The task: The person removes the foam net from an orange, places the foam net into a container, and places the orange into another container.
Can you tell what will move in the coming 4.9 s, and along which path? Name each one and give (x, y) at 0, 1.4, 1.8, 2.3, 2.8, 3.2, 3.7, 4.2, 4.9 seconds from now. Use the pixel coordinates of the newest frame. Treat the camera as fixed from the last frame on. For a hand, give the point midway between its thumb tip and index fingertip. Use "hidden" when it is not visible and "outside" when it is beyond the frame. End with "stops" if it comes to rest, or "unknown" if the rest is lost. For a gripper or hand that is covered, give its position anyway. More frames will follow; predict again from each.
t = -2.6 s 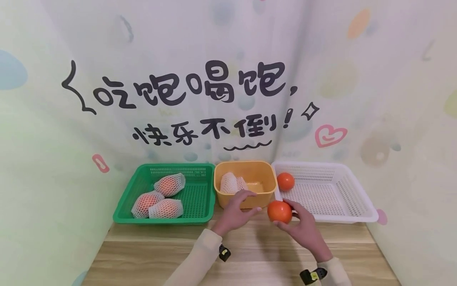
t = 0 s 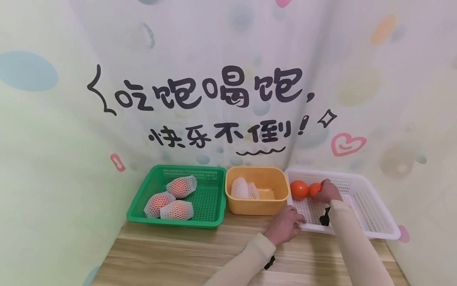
white foam net: (182, 187) (182, 187) (182, 187) (182, 187) (182, 187) (182, 187) (182, 187) (188, 185) (192, 185)
left hand: (300, 225) (301, 226) (301, 224) (288, 212) (253, 190) (222, 176) (193, 181) (182, 186) (186, 184)
right hand: (316, 192) (316, 189) (311, 192) (297, 211) (293, 222) stops

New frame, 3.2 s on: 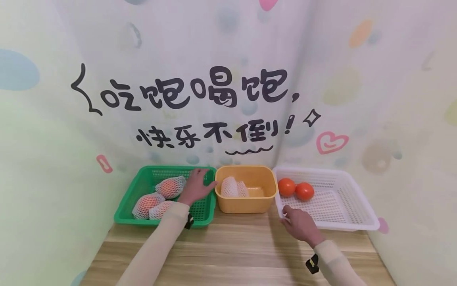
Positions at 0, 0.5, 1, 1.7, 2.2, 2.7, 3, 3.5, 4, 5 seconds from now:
orange: (170, 188) (170, 188) (173, 185) (176, 185) (184, 182) (197, 181) (206, 183) (225, 194) (243, 215) (245, 239)
white foam net: (171, 187) (171, 187) (177, 184) (181, 184) (187, 180) (199, 180) (208, 182) (226, 194) (243, 215) (244, 237)
left hand: (212, 175) (183, 181) (172, 186) (175, 184) (183, 180) (197, 177) (205, 179) (223, 191) (242, 212) (242, 233)
right hand: (281, 218) (281, 218) (281, 218) (281, 218) (281, 219) (281, 218) (281, 218) (280, 216) (263, 218) (248, 234)

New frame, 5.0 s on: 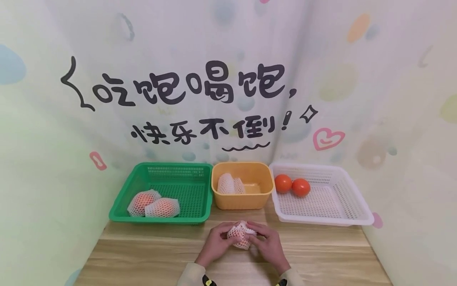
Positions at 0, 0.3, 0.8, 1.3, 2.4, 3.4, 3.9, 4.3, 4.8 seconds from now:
white foam net: (241, 235) (242, 235) (242, 234) (240, 237) (243, 235) (236, 213) (237, 189) (239, 177) (241, 176)
left hand: (239, 229) (239, 229) (241, 229) (240, 234) (237, 231) (232, 209) (232, 189) (234, 174) (239, 175)

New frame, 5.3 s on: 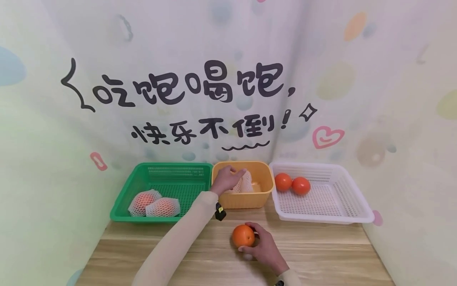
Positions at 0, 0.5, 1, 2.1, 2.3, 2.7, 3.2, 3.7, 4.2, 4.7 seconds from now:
orange: (243, 236) (251, 233) (267, 218) (305, 185) (308, 182) (316, 176) (322, 176) (320, 183) (318, 185) (318, 186)
white foam net: (244, 181) (255, 184) stops
left hand: (239, 171) (239, 174) (254, 188) (288, 216) stops
right hand: (241, 234) (249, 230) (265, 216) (303, 182) (306, 179) (313, 174) (320, 176) (318, 184) (316, 185) (320, 179)

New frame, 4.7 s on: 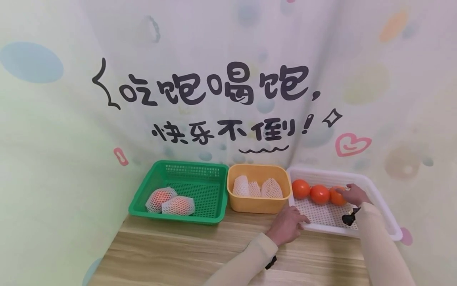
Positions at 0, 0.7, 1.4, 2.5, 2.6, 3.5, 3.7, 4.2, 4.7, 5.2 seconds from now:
orange in white foam net: (179, 206) (179, 206) (179, 206) (179, 206) (179, 206) (184, 206) (187, 205) (194, 202) (203, 199) (211, 193)
left hand: (305, 226) (305, 225) (286, 200) (199, 197) (196, 200) (187, 206) (191, 204) (199, 200) (206, 196) (212, 188)
right hand: (341, 188) (333, 182) (304, 209) (295, 223) stops

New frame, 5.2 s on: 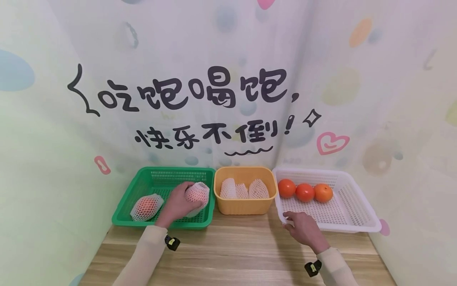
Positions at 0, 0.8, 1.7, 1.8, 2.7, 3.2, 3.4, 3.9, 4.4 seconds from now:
orange in white foam net: (196, 197) (210, 201) (230, 221) (232, 223) (234, 234) (240, 237) (241, 239) (239, 243) (239, 244)
left hand: (198, 192) (212, 198) (230, 217) (231, 219) (234, 229) (240, 232) (241, 234) (237, 240) (237, 240)
right hand: (282, 222) (282, 222) (282, 222) (282, 222) (280, 218) (252, 233) (245, 235) (242, 238) (243, 239)

